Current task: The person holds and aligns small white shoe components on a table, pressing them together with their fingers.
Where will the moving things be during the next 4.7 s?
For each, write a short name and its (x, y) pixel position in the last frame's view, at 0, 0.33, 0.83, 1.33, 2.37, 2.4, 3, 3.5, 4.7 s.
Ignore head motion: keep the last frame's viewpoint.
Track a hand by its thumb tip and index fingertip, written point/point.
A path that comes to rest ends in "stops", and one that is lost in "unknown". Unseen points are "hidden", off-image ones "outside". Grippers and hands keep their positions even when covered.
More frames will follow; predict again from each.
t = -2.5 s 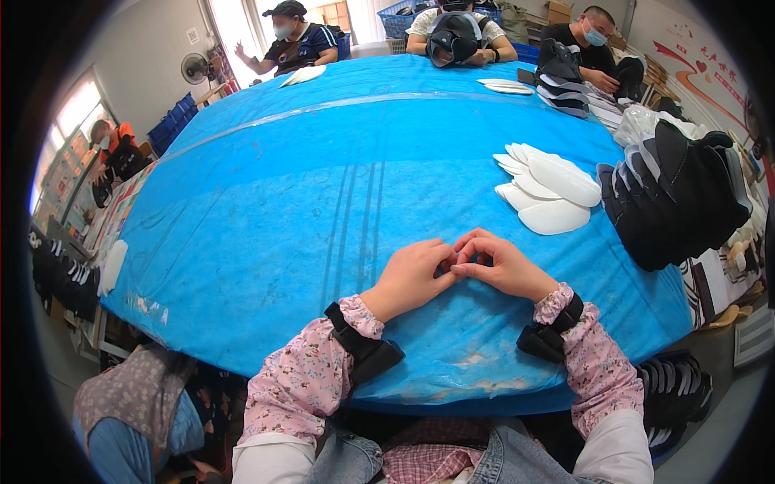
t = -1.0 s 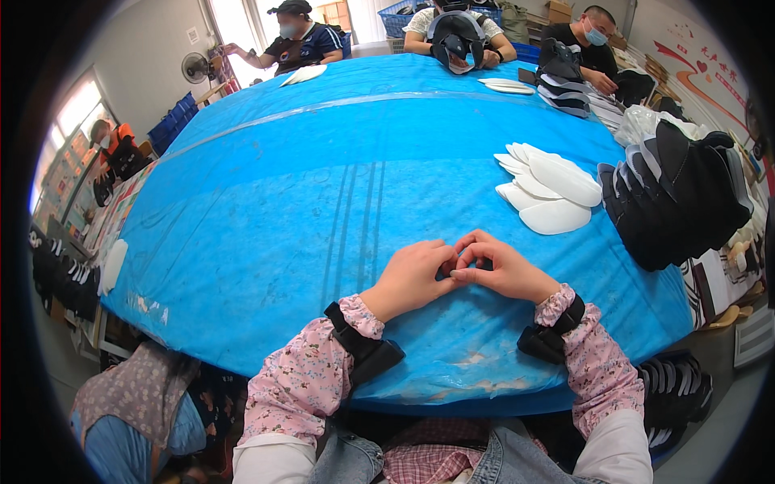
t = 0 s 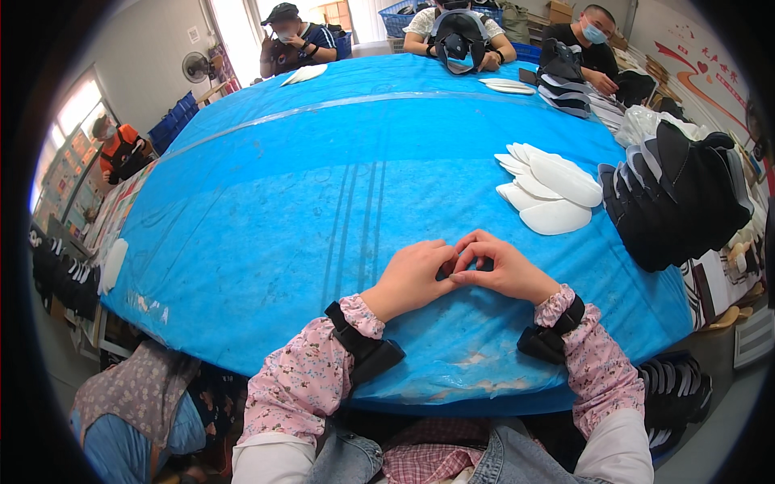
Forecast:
left hand: (457, 282)/(448, 269) (460, 285)/(450, 271) (460, 285)/(450, 270) (456, 279)/(448, 269) (462, 286)/(452, 269) (463, 285)/(452, 270) (461, 286)/(449, 270) (455, 280)/(449, 269) (464, 281)/(457, 288)

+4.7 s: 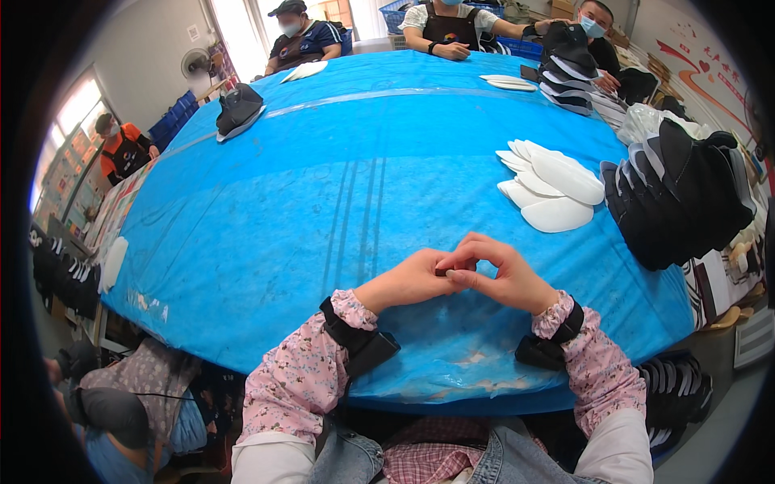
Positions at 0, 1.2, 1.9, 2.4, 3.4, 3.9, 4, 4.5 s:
right hand: (455, 278)/(446, 270) (450, 286)/(442, 275) (451, 285)/(440, 273) (450, 286)/(446, 275) (454, 277)/(448, 267) (454, 274)/(453, 268) (455, 272)/(457, 267) (469, 257)/(471, 263)

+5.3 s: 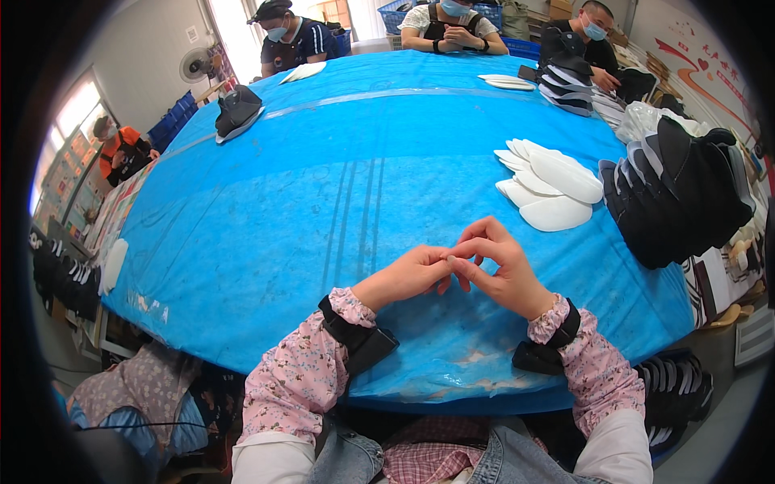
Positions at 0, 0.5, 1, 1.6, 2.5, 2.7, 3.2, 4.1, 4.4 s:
left hand: (463, 260)/(469, 278) (469, 263)/(471, 277) (466, 264)/(466, 275) (466, 262)/(468, 273) (469, 270)/(468, 280) (463, 260)/(453, 256) (457, 263)/(444, 260) stops

